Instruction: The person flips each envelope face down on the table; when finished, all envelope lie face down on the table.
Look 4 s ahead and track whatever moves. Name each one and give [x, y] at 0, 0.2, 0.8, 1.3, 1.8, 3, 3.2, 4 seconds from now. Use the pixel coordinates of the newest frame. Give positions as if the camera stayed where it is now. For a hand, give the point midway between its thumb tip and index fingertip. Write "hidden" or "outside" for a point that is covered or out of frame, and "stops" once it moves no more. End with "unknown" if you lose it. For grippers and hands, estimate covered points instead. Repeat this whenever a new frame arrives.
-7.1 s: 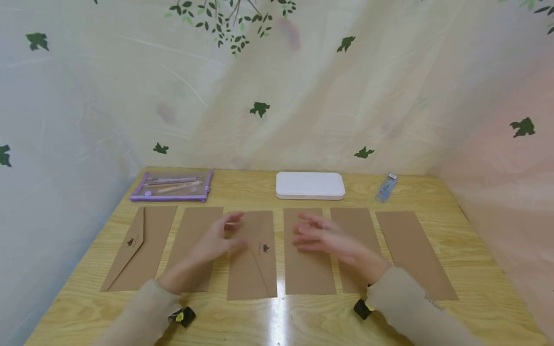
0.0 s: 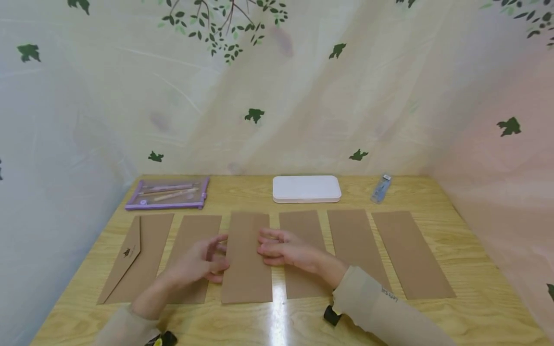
left hand: [231, 248] [231, 253] [231, 254] [228, 247] [198, 236] [184, 246] stops

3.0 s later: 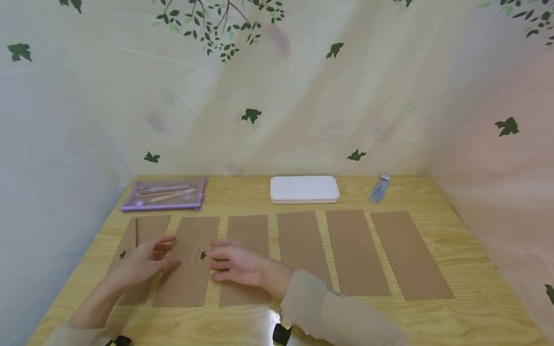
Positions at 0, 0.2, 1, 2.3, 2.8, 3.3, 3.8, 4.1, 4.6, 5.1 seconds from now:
left hand: [181, 248] [180, 249] [183, 250] [194, 238] [188, 235] [180, 238] [172, 240] stops
right hand: [211, 250] [214, 249] [214, 249] [201, 250] [199, 249] [204, 246] [206, 245] stops

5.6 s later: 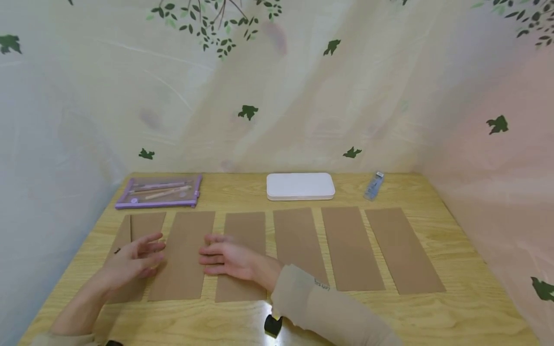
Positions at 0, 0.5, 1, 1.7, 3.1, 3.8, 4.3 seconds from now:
brown paper envelope: [131, 257] [131, 257] [131, 257] [129, 256] [124, 262] stops
left hand: [164, 245] [143, 240] [110, 245] [107, 253] [111, 254] stops
right hand: [205, 244] [201, 237] [181, 240] [159, 256] [145, 267] [140, 265] [140, 265]

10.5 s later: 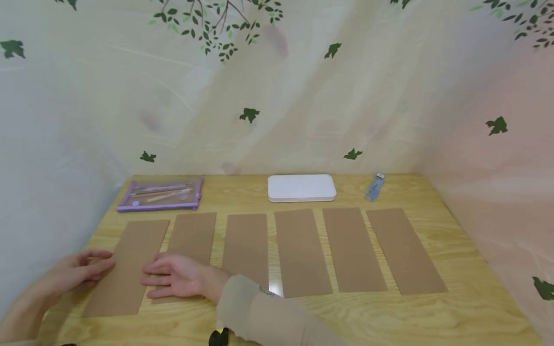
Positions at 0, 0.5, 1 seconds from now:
left hand: [111, 259] [117, 231] unknown
right hand: [153, 261] [154, 235] unknown

